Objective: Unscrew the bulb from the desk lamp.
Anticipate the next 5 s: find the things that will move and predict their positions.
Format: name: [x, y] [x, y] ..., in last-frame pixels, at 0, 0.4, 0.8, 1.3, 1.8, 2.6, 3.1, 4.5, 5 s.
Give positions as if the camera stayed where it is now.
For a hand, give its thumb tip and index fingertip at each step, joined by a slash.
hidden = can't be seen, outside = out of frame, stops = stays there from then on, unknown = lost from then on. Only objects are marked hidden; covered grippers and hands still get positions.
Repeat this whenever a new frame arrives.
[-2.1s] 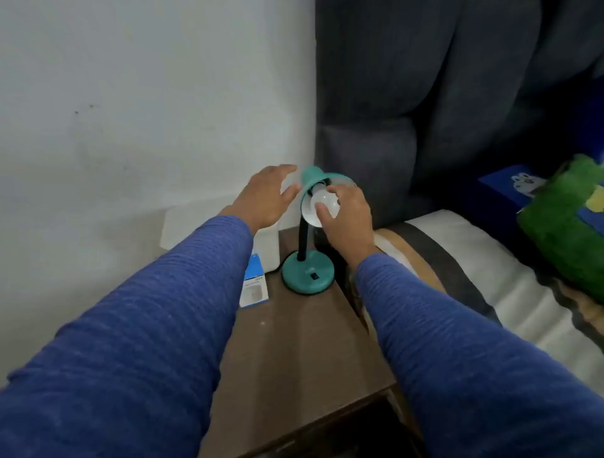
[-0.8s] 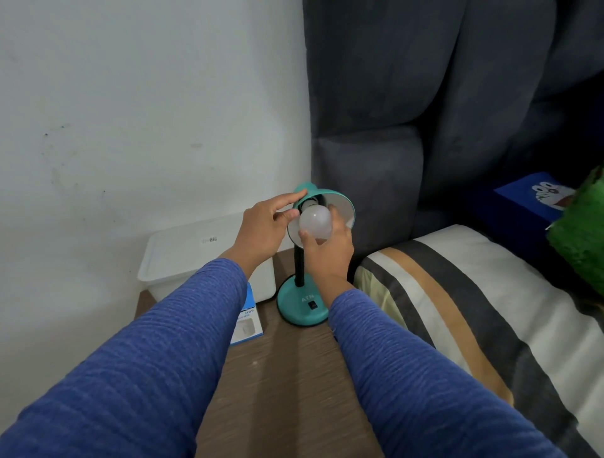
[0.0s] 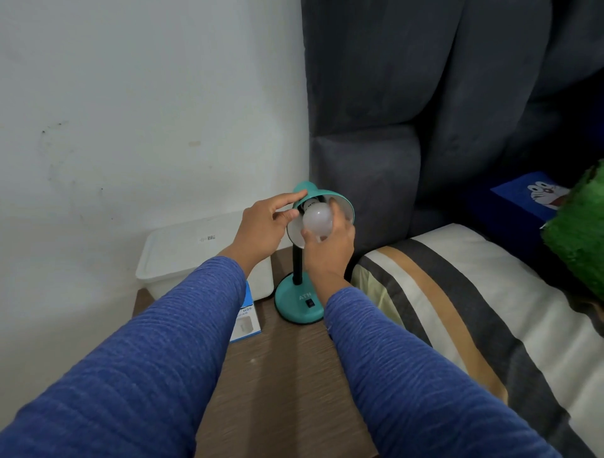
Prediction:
right hand: [304, 230]/[330, 198] [298, 225]/[327, 207] [303, 230]/[331, 201] [298, 225]/[327, 214] [299, 228]/[328, 203] [299, 222]/[333, 205] [301, 228]/[332, 205] [304, 233]/[326, 206] [309, 237]/[332, 213]

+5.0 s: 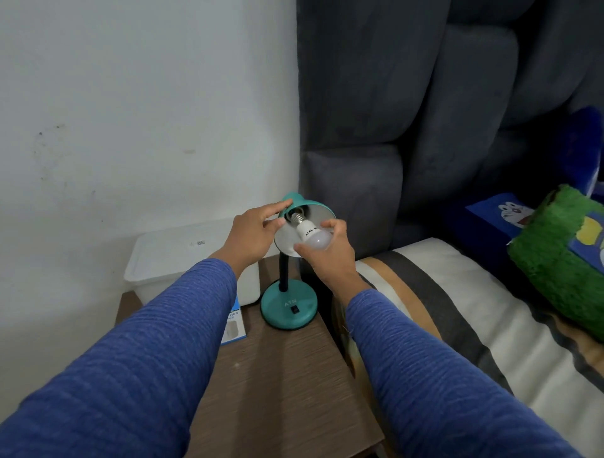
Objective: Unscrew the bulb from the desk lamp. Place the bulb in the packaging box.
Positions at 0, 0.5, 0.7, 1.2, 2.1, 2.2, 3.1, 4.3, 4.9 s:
small white light bulb with black lettering: [312, 233] [292, 294] [271, 334] [255, 354] [251, 337] stops
blue and white bulb packaging box: [234, 323] [234, 323] [234, 323] [234, 323] [234, 323] [224, 314] stops
left hand: [283, 217]/[289, 197] [226, 312]/[214, 295] [222, 363]/[207, 340] [226, 388]/[203, 358] [206, 332]/[193, 316] [206, 316]/[199, 302] [208, 313]/[200, 297] [210, 312]/[202, 268] [212, 312]/[201, 268]
right hand: [296, 245]/[319, 223] [291, 316]/[293, 286] [269, 358]/[270, 326] [255, 377]/[251, 344] [229, 316]/[232, 290] [226, 313]/[229, 289] [228, 305]/[231, 288] [220, 312]/[221, 294] [218, 309]/[220, 274]

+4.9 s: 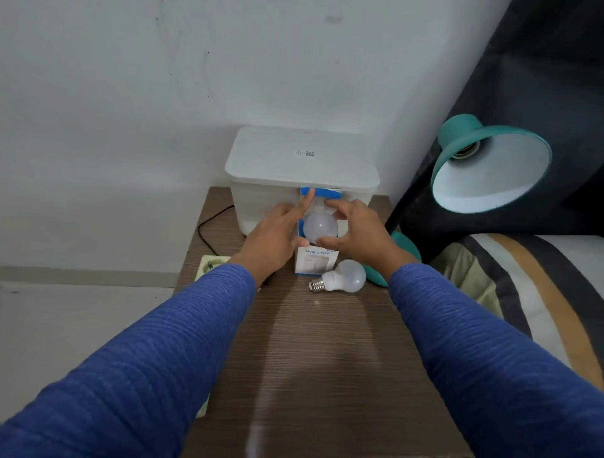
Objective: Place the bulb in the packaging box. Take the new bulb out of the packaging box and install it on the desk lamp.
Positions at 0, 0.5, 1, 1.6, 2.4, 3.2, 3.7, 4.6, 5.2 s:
larger white light bulb: [320, 226] [345, 226] [368, 223] [355, 221] [520, 201] [484, 171] [485, 173] [484, 170] [480, 168]
blue and white bulb packaging box: [318, 246] [319, 247] [320, 250] [318, 248] [332, 253] stops
left hand: [307, 240]/[309, 185] [308, 239]/[310, 185] [306, 239]/[312, 220] [295, 251]/[307, 232] [483, 132]/[513, 100] [474, 142]/[510, 119] [469, 145]/[502, 123] stops
right hand: [316, 239]/[325, 199] [338, 232]/[340, 193] [374, 206]/[379, 204] [358, 205]/[365, 203] [492, 209]/[551, 180] [473, 156]/[484, 181] [462, 168]/[500, 173] [464, 165]/[494, 175] [472, 160]/[486, 179]

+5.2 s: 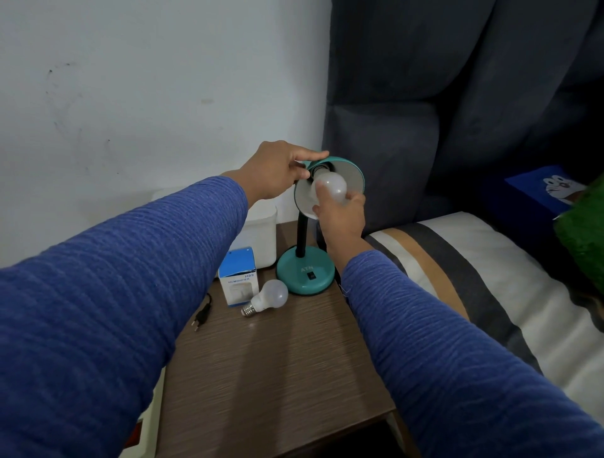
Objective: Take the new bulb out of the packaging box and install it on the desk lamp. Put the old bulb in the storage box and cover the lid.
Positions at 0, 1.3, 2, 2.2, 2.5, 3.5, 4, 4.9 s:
left hand: [305, 172]/[323, 153] [306, 173]/[323, 153] [304, 174]/[323, 155] [305, 173]/[324, 154] [305, 174]/[323, 155] [303, 174]/[323, 153] [268, 187]/[261, 171] [149, 236]/[127, 229]
right hand: [317, 183]/[339, 192] [317, 182]/[342, 187] [312, 191]/[336, 194] [315, 185]/[339, 191] [314, 187]/[343, 184] [312, 185]/[328, 191] [339, 204]/[351, 195] [227, 237]/[238, 210]

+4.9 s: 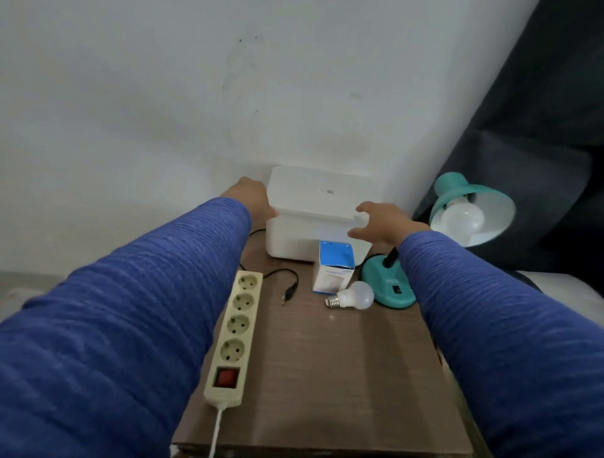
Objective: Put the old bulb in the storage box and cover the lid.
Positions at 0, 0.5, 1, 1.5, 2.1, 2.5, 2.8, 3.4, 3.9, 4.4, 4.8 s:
small white light bulb with black lettering: [352, 297] [352, 297] [352, 297] [352, 297] [352, 297] [352, 297] [352, 297] [352, 297] [348, 297] [362, 289] [356, 211]
white storage box lid: [321, 194] [323, 192] [324, 178] [323, 174] [336, 340] [339, 387] [338, 380] [337, 375] stops
left hand: [280, 209]/[258, 196] [288, 212]/[277, 190] [291, 172]/[275, 168] [279, 192]/[266, 177] [285, 382]/[257, 336] [294, 437]/[261, 387] [299, 420]/[265, 391] [311, 392]/[306, 327] [306, 393]/[302, 323] [305, 381]/[300, 321] [303, 366]/[295, 302]
right hand: [348, 231]/[358, 207] [344, 224]/[360, 201] [355, 184]/[366, 190] [361, 198]/[379, 189] [382, 382]/[404, 352] [385, 431]/[401, 397] [381, 426]/[397, 392] [373, 342]/[376, 311] [356, 315]/[355, 278] [363, 301]/[369, 273] [354, 221]/[371, 203]

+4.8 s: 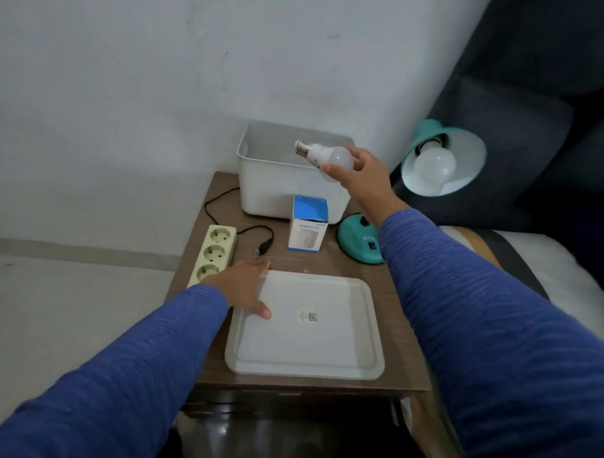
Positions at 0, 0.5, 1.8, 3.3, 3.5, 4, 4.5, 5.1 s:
small white light bulb with black lettering: [327, 157] [312, 139] [315, 150] [315, 150] hidden hidden hidden hidden
white storage box lid: [306, 322] [306, 322] [306, 322] [309, 203] [308, 167] [305, 143] [300, 145] [300, 147]
left hand: [273, 313]/[268, 255] [270, 311]/[267, 254] [282, 307]/[270, 263] [275, 221]/[245, 186] [276, 178]/[249, 148] [277, 147]/[253, 129] [274, 145]/[251, 132] [267, 146]/[250, 134]
right hand: [324, 166]/[343, 151] [307, 143]/[323, 132] [343, 180]/[344, 160] [357, 226]/[375, 210] [351, 186]/[366, 178] [342, 154]/[353, 158] [337, 153]/[343, 164] [339, 156]/[335, 166]

